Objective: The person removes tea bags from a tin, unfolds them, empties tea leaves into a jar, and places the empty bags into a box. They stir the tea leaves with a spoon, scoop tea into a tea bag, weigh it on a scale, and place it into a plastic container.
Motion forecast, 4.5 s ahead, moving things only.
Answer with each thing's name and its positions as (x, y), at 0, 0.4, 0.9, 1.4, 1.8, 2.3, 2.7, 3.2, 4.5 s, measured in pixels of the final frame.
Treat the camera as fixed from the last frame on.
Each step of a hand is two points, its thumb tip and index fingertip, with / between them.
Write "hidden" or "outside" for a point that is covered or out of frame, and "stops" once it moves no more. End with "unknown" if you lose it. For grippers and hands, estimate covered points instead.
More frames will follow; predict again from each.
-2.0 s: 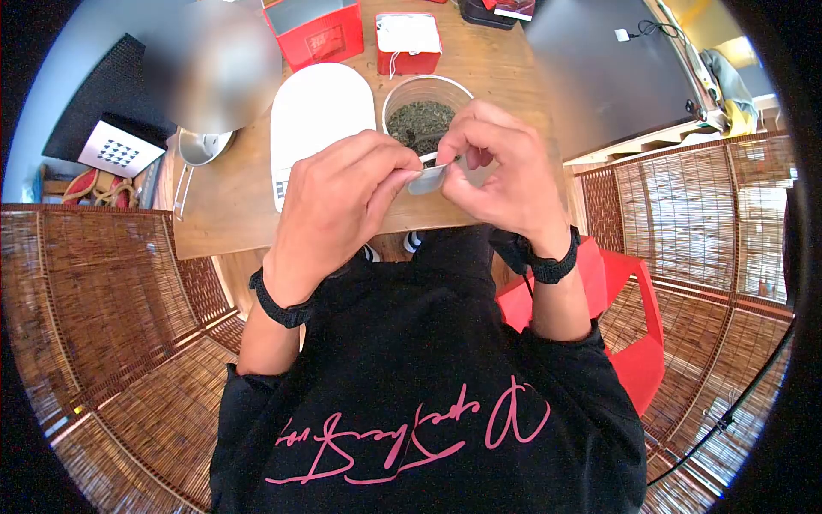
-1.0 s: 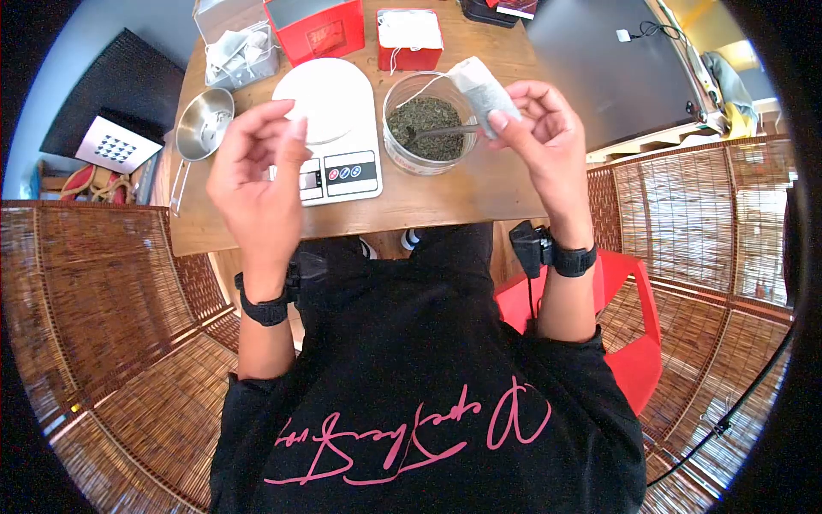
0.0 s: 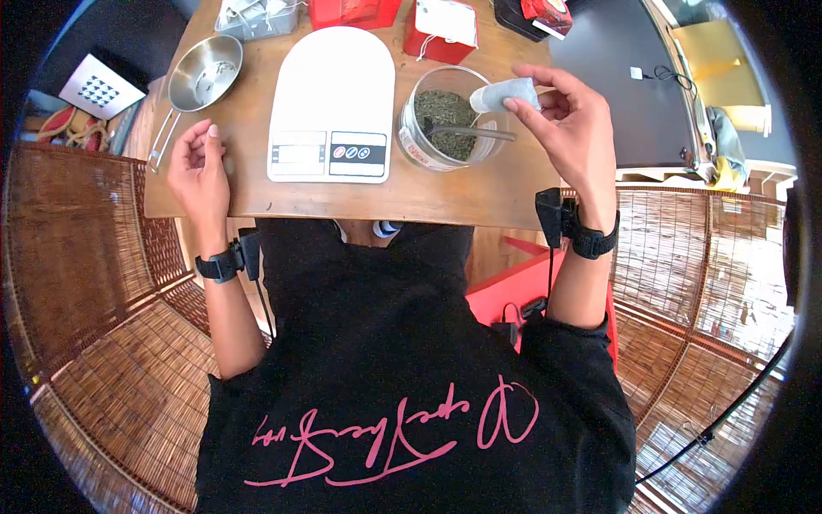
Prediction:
white drawstring tea bag: (503, 96) (495, 91) (488, 95) (474, 96) (483, 100) (472, 94) (478, 101) (485, 77) (432, 18)
right hand: (513, 105)/(518, 74) (504, 98)/(508, 68) (500, 106)/(495, 71) (506, 101)/(496, 71) (505, 92)/(509, 77) (498, 84)/(505, 81) (499, 87)/(504, 80) (500, 62)/(498, 50) (452, 29)/(447, 21)

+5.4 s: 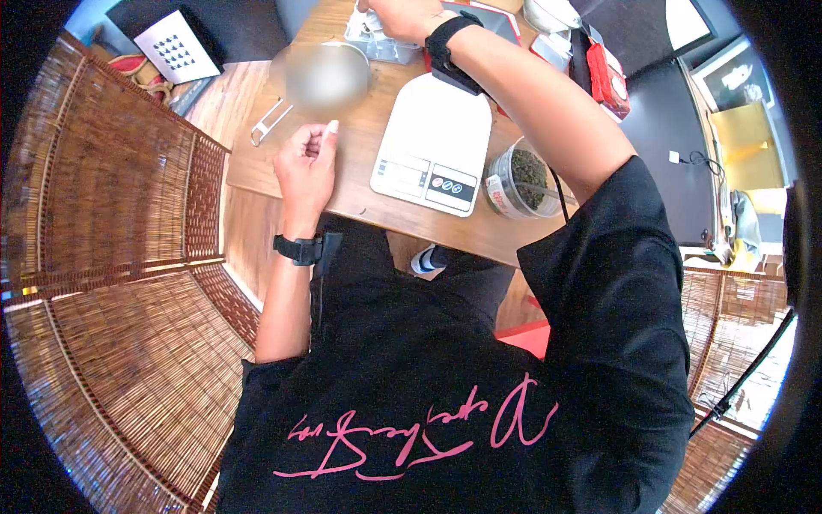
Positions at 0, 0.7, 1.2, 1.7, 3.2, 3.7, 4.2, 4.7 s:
white drawstring tea bag: (369, 22) (357, 61) (411, 152) (414, 165) (458, 192) (474, 203) (479, 216) (506, 231)
left hand: (334, 126)/(331, 134) (337, 131)/(329, 118) (384, 155)/(378, 146) (396, 165)/(388, 155) (436, 194)/(439, 182) (444, 199)/(445, 187) (456, 200)/(462, 190) (500, 246)/(506, 189)
right hand: (384, 11)/(378, 11) (372, 59)/(381, 52) (436, 183)/(459, 167) (636, 397)/(648, 395) (496, 213)/(501, 196) (502, 206)/(505, 201) (509, 212)/(488, 195) (518, 223)/(492, 199)

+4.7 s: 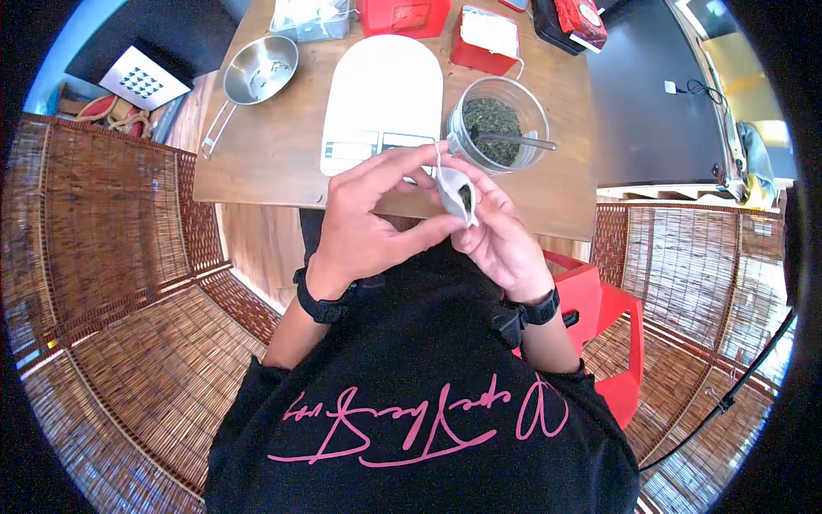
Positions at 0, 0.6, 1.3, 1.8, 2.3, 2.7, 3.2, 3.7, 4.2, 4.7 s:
white drawstring tea bag: (457, 195) (452, 190) (584, 123) (527, 135) (514, 138) (512, 136) (510, 140) stops
left hand: (449, 214)/(443, 147) (449, 205)/(448, 152) (312, 130)/(307, 119) stops
right hand: (473, 183)/(443, 160) (478, 185)/(441, 159) (602, 142)/(612, 119) (543, 147)/(552, 113) (527, 150)/(529, 120) (527, 147)/(530, 115) (526, 150)/(530, 126) (525, 151)/(529, 135) (533, 147)/(530, 136) (532, 147)/(532, 140)

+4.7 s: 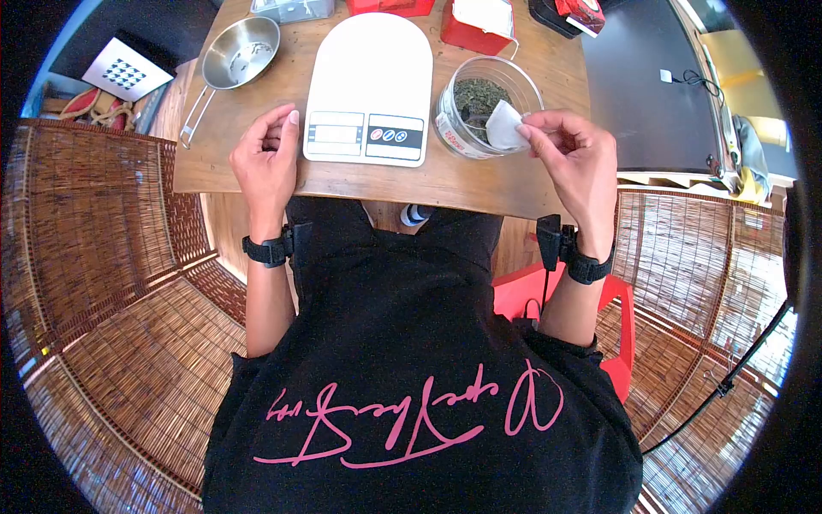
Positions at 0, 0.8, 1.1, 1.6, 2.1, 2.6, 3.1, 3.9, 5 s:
white drawstring tea bag: (505, 126) (507, 124) (521, 113) (523, 45) (485, 10) (477, 9) (470, 9) hidden hidden
right hand: (528, 130)/(527, 122) (536, 125)/(536, 118) (552, 119)/(552, 113) (554, 34)/(548, 31) outside (490, 23)/(488, 5) (485, 27)/(481, 9) outside outside

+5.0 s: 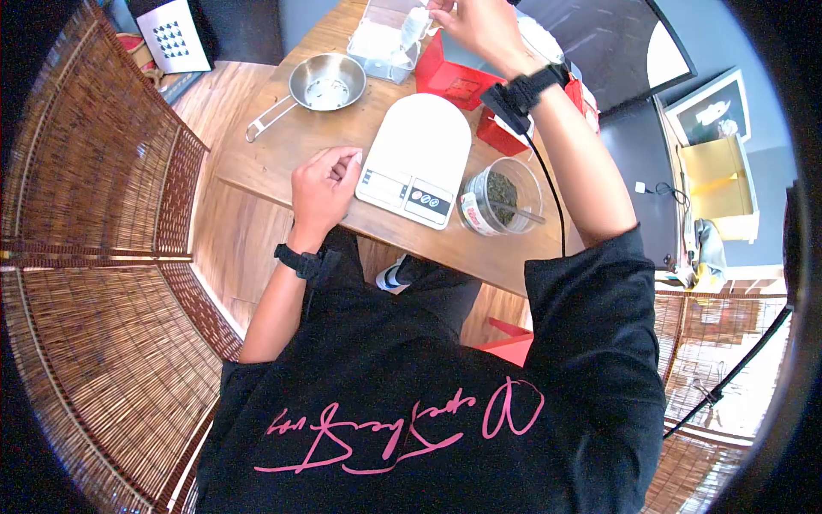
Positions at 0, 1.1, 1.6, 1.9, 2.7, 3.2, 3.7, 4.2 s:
white drawstring tea bag: (414, 28) (450, 202) (459, 208) (467, 202) (463, 198) (463, 208) (470, 210) (459, 217)
left hand: (355, 159)/(355, 151) (442, 188)/(445, 180) (448, 196)/(454, 189) (448, 192)/(450, 178) (446, 189)/(443, 184) (452, 199)/(450, 192) (458, 201)/(449, 195) (447, 217)/(434, 223)
right hand: (435, 14)/(439, 11) (475, 195)/(480, 190) (485, 204)/(485, 196) (490, 201)/(493, 194) (491, 200)/(495, 194) (481, 210)/(488, 202) (485, 215)/(486, 215) (475, 219)/(480, 221)

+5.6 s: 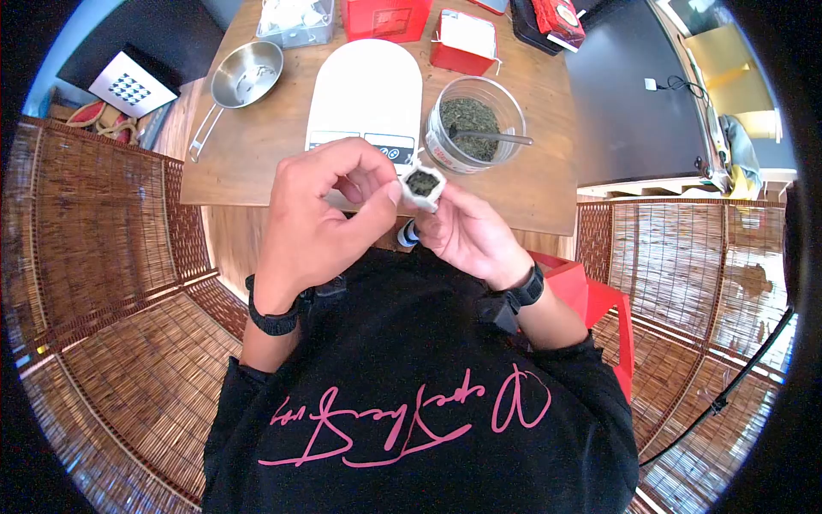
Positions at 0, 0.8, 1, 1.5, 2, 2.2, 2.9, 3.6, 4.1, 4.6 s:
white drawstring tea bag: (423, 188) (523, 119) (499, 125) (479, 131) (479, 134) (480, 134) (478, 132) (479, 128) (473, 132) (481, 130)
left hand: (390, 189)/(384, 182) (305, 128)/(311, 131) (301, 134)/(305, 133) stops
right hand: (442, 174)/(408, 176) (550, 121)/(539, 114) (525, 121)/(527, 111) (495, 128)/(502, 116) (487, 130)/(496, 116) (484, 131)/(496, 117) (496, 125)/(500, 117) (496, 124)/(500, 115) (494, 123)/(497, 116) (504, 123)/(504, 116)

